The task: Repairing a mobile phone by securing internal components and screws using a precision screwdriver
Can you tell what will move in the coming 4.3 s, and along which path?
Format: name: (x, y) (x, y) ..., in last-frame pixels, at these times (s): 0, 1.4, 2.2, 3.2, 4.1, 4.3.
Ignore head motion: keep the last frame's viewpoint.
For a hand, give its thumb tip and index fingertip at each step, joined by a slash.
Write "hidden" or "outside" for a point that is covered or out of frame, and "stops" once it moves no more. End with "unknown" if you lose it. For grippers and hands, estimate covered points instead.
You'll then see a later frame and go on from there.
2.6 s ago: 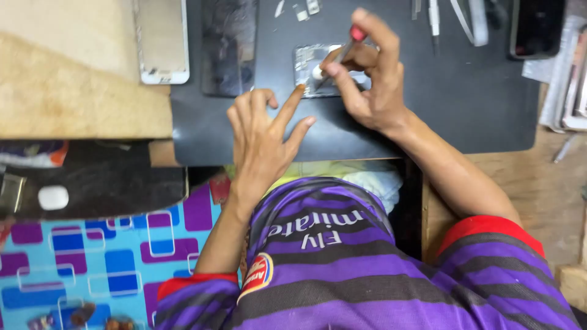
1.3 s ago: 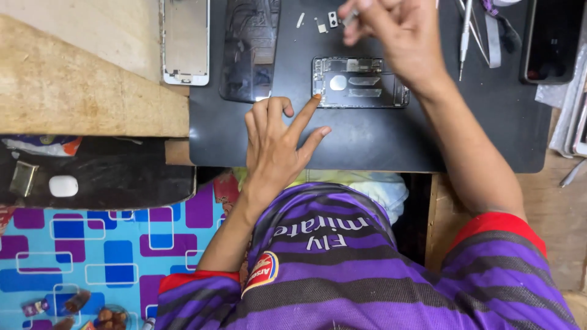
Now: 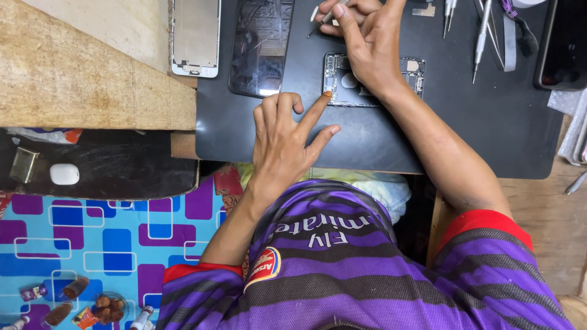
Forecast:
green-capped precision screwdriver: (330, 16) (369, 67) (368, 69) (373, 74) (354, 82) (355, 81)
right hand: (336, 11)/outside (365, 74)/(425, 32) (366, 75)/(424, 34) (360, 82)/(408, 46) (341, 90)/(360, 63) (342, 88)/(362, 62)

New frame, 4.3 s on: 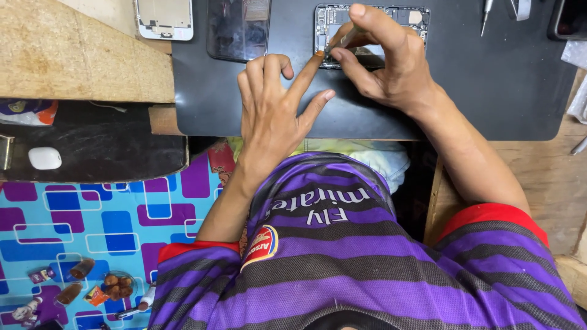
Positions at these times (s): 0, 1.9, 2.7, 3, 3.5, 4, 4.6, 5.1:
green-capped precision screwdriver: (349, 37) hidden (420, 47) (416, 44) (532, 10) (531, 4) stops
left hand: (332, 91)/(320, 53) (331, 93)/(323, 55) (329, 95)/(324, 63) (330, 96)/(325, 64) (343, 94)/(327, 61) (337, 92)/(324, 58) (340, 87)/(326, 58) (355, 68)/(348, 44)
right hand: (336, 49)/(356, 12) (503, 5)/(508, 35) (398, 62)/(392, 37) (395, 57)/(389, 37) (512, 10)/(523, 6) (402, 46)/(408, 30) (395, 30)/(400, 27) (394, 33)/(396, 27)

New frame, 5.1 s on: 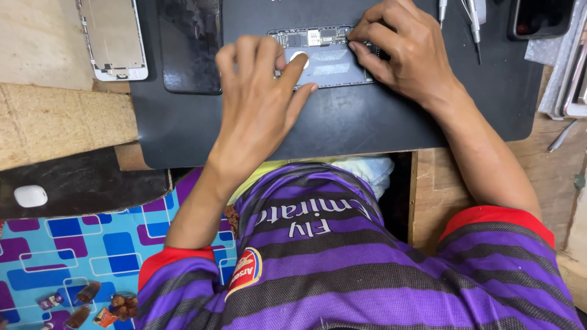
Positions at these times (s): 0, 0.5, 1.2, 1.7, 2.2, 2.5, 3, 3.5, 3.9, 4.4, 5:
small metal camera bracket: outside outside outside outside outside outside (273, 8) (275, 15) (285, 14) (280, 22) (273, 24)
left hand: (314, 82)/(303, 60) (325, 70)/(320, 34) (278, 86)/(271, 71) (276, 83)/(268, 69) (278, 84)/(269, 70) (273, 81)/(265, 68) (265, 15)/(273, 2) (272, 20)/(286, 18) (274, 18)/(282, 6) (276, 28)/(278, 12) (278, 36)/(273, 14)
right hand: (354, 41)/(354, 36) (365, 29)/(365, 24) (352, 9)/(349, 2) outside outside outside (292, 14)/outside (292, 24)/outside (307, 13)/(308, 1) (299, 22)/(304, 20) (292, 24)/(297, 27)

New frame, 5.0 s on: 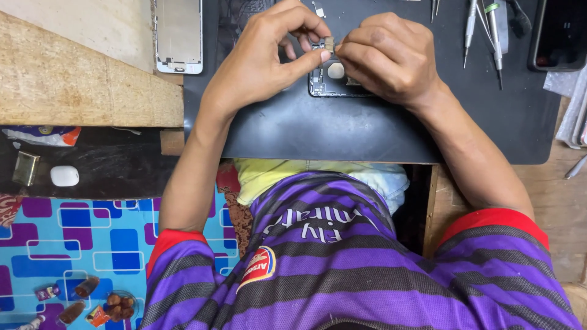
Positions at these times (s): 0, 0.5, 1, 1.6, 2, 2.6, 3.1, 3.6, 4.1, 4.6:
small metal camera bracket: (329, 44) (312, 39) (322, 48) (320, 51) stops
left hand: (326, 56)/(326, 37) (309, 52)/(307, 34) (319, 55)/(317, 40) (313, 59)/(316, 43) (313, 58)/(318, 44) (312, 56)/(316, 42) (311, 58)/(315, 45) stops
right hand: (337, 48)/(342, 50) (350, 71)/(347, 63) (351, 78)/(349, 68) (348, 81)/(346, 70) (348, 80)/(345, 70) (336, 78)/(338, 55) (332, 76)/(328, 51) stops

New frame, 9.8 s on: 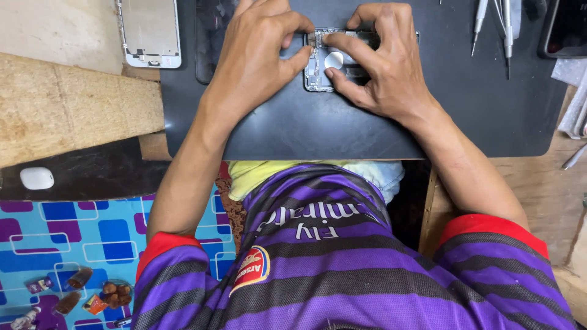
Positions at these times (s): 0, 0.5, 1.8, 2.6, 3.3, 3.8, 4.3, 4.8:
left hand: (306, 46)/(310, 33) (307, 47)/(311, 31) (305, 44)/(310, 29) (306, 44)/(311, 23) (331, 79)/(312, 32) (328, 77)/(314, 35) (334, 86)/(301, 38) (339, 93)/(307, 39)

